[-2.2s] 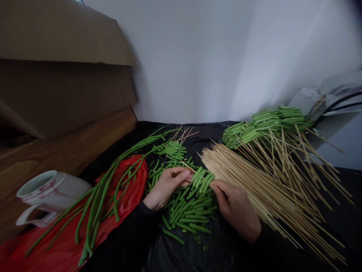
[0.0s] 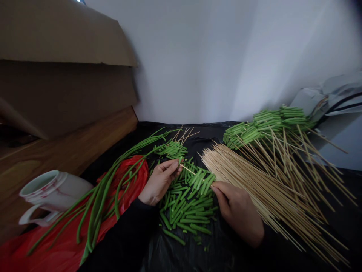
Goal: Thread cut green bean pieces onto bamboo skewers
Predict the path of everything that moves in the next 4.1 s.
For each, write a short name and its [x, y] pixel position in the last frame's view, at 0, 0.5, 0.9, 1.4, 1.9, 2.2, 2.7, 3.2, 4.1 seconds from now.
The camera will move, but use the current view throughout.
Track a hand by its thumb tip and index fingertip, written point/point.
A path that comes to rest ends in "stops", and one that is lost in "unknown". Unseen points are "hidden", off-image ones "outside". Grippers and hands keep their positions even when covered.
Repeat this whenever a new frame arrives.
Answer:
left hand: [180, 164]/[181, 161] [186, 170]/[184, 165] [194, 182]/[194, 180] [192, 180]/[191, 180] [184, 168]/[184, 164] [179, 165]/[179, 162] [178, 163]/[180, 161] [180, 165]/[180, 163] [182, 165]/[181, 168]
right hand: [216, 189]/[210, 193] [219, 185]/[213, 189] [220, 183]/[215, 187] [219, 184]/[214, 187] [218, 184]/[213, 186] [216, 188]/[212, 193] [215, 190]/[210, 194] [215, 189]/[211, 195] [215, 191]/[211, 201]

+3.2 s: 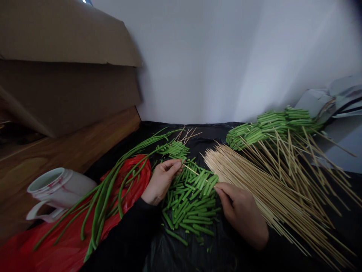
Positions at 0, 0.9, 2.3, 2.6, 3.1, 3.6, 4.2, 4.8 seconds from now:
bamboo skewer with green bean pieces: [206, 181] [205, 184] [205, 181] [214, 170] [212, 173] [211, 174] [205, 181] [205, 181]
cut green bean piece: [182, 165] [184, 165] [197, 175] hidden hidden hidden hidden hidden
cut green bean piece: hidden hidden hidden hidden hidden [195, 180] [180, 164] [181, 164]
left hand: [183, 164]/[183, 162] [185, 165]/[184, 167] [195, 171]/[197, 174] [198, 180]/[196, 181] [195, 193]/[193, 190] [195, 182]/[197, 183] [181, 164]/[183, 161] [182, 165]/[184, 162]
right hand: [219, 190]/[214, 195] [218, 192]/[215, 202] [219, 190]/[214, 197] [226, 182]/[221, 184] [224, 183]/[219, 185] [223, 184]/[218, 185] [219, 191]/[215, 198] [219, 191]/[215, 198]

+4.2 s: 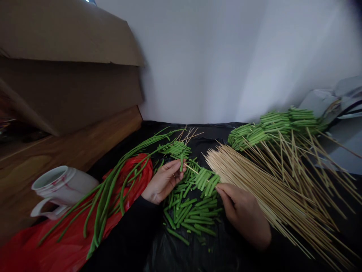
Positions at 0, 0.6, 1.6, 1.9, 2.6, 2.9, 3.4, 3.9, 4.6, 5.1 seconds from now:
bamboo skewer with green bean pieces: [207, 181] [207, 181] [207, 183] [207, 183] [206, 183] [207, 179] [213, 172] [211, 175] [207, 179] [207, 179]
cut green bean piece: [182, 163] [183, 164] [186, 164] [187, 166] [195, 172] [195, 171] [204, 163] [201, 165] [195, 172] [194, 172]
left hand: [183, 164]/[185, 161] [184, 164]/[186, 161] [187, 166]/[186, 167] [187, 167]/[187, 168] [195, 173]/[195, 175] [193, 169]/[195, 172] [201, 190]/[198, 187] [190, 169]/[189, 162] [184, 165]/[185, 161] [182, 165]/[184, 160]
right hand: [221, 191]/[217, 199] [221, 191]/[217, 198] [221, 192]/[219, 203] [220, 193]/[216, 201] [219, 193]/[214, 201] [222, 190]/[216, 196] [227, 183]/[221, 187] [226, 186]/[219, 188] [223, 190]/[220, 199] [221, 191]/[220, 200]

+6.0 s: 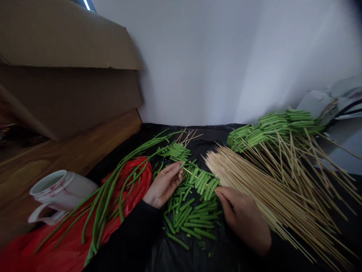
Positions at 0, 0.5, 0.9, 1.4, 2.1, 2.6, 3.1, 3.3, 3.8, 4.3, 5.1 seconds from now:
bamboo skewer with green bean pieces: [206, 183] [206, 183] [206, 183] [206, 184] [205, 185] [205, 185] [204, 184] [209, 176] [214, 171] [214, 170] [206, 180]
cut green bean piece: [182, 165] [183, 166] [184, 166] [186, 167] [193, 178] [193, 177] [193, 176] [197, 167] [202, 162] [202, 162] [193, 174]
cut green bean piece: hidden hidden hidden hidden hidden hidden hidden hidden hidden [196, 180] [182, 165]
left hand: [180, 167]/[183, 163] [183, 167]/[182, 167] [184, 168]/[183, 169] [185, 169]/[185, 171] [187, 169]/[188, 172] [188, 170]/[189, 173] [192, 173]/[192, 176] [193, 173]/[193, 175] [200, 184]/[196, 185] [194, 179]/[191, 176] [182, 166]/[184, 166]
right hand: [220, 194]/[219, 204] [220, 194]/[217, 204] [221, 195]/[217, 204] [221, 195]/[216, 202] [219, 195]/[216, 205] [218, 196]/[215, 205] [218, 196]/[214, 205] [225, 189]/[219, 193] [228, 184]/[223, 186] [229, 184]/[223, 185] [222, 192]/[221, 202]

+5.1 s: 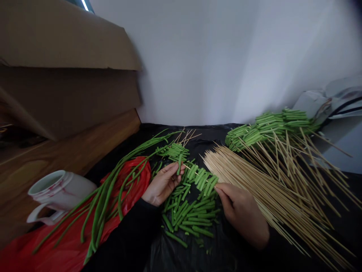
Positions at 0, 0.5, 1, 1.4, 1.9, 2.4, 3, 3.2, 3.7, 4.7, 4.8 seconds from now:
cut green bean piece: [180, 165] [181, 165] [182, 164] [184, 166] [187, 171] [194, 163] [193, 162] [194, 162] [188, 169] stops
left hand: [180, 166]/[182, 166] [181, 166]/[183, 166] [182, 167]/[183, 166] [184, 169]/[185, 169] [186, 169]/[189, 167] [190, 175]/[189, 176] [185, 178]/[184, 178] [184, 175]/[184, 174] [182, 167]/[183, 161] [180, 167]/[180, 164] [181, 167]/[181, 164]
right hand: [219, 191]/[218, 201] [218, 192]/[213, 197] [218, 193]/[213, 198] [218, 193]/[214, 201] [217, 193]/[212, 200] [223, 187]/[218, 191] [223, 187]/[218, 190] [223, 186]/[218, 189] [219, 191]/[215, 197] [218, 192]/[217, 204] [218, 192]/[216, 203]

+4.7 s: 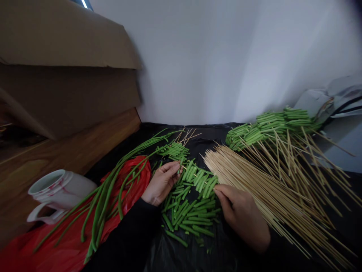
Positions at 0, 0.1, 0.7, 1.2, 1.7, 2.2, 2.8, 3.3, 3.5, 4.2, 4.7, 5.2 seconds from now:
bamboo skewer with green bean pieces: [203, 179] [202, 179] [202, 181] [202, 183] [200, 180] [185, 155] [179, 146] stops
cut green bean piece: [181, 167] [181, 167] [183, 168] [187, 172] [186, 175] [172, 157] hidden hidden hidden hidden hidden hidden
bare bamboo skewer: hidden hidden hidden hidden hidden hidden hidden hidden hidden [218, 173] [218, 173] [222, 166]
left hand: [181, 166]/[181, 163] [181, 166]/[181, 163] [183, 169]/[183, 166] [187, 171]/[186, 170] [186, 173]/[184, 172] [170, 161]/[167, 161] [173, 148]/[169, 150] [187, 160]/[186, 161] [190, 163]/[189, 168] [197, 172]/[193, 173] [192, 173]/[193, 174] [188, 174]/[184, 179]
right hand: [219, 192]/[217, 203] [219, 192]/[216, 202] [218, 193]/[214, 201] [217, 193]/[212, 201] [222, 190]/[218, 196] [226, 185]/[222, 171] [222, 190]/[213, 182] [243, 169]/[238, 170] [233, 178]/[232, 182] [232, 181]/[234, 186] [233, 183]/[235, 188] [232, 177]/[229, 174]

